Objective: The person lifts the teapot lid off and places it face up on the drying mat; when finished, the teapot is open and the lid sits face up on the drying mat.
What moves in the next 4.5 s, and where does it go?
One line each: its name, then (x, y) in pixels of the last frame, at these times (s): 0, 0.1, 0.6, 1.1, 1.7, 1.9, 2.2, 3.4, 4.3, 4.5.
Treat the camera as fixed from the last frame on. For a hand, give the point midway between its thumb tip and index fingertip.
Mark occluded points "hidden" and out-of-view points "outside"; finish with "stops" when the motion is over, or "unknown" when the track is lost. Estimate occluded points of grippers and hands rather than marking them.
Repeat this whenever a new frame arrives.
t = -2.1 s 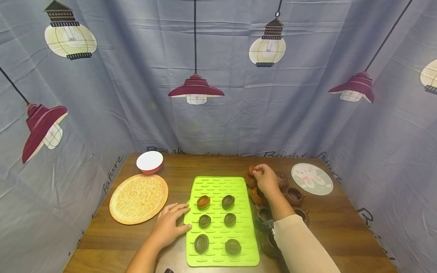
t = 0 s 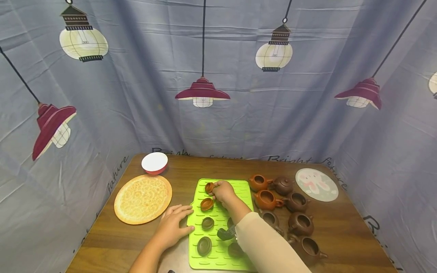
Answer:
dark brown clay teapot lid: (283, 182) (283, 182) (283, 182) (283, 182) (283, 182) hidden hidden (286, 180) (276, 172) (268, 170)
right hand: (216, 190) (216, 190) (218, 191) (223, 184) (255, 172) (275, 170) (291, 175) (294, 179) (279, 174) (272, 173)

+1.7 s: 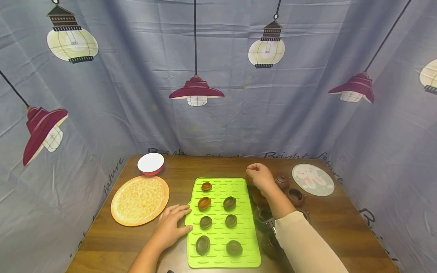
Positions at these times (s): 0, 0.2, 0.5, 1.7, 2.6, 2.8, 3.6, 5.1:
dark brown clay teapot lid: (282, 179) hidden hidden (282, 176) (272, 169) (264, 167) (237, 171) (228, 186)
right hand: (252, 170) (271, 167) (288, 171) (290, 175) (276, 171) (268, 170) (241, 172) (236, 191)

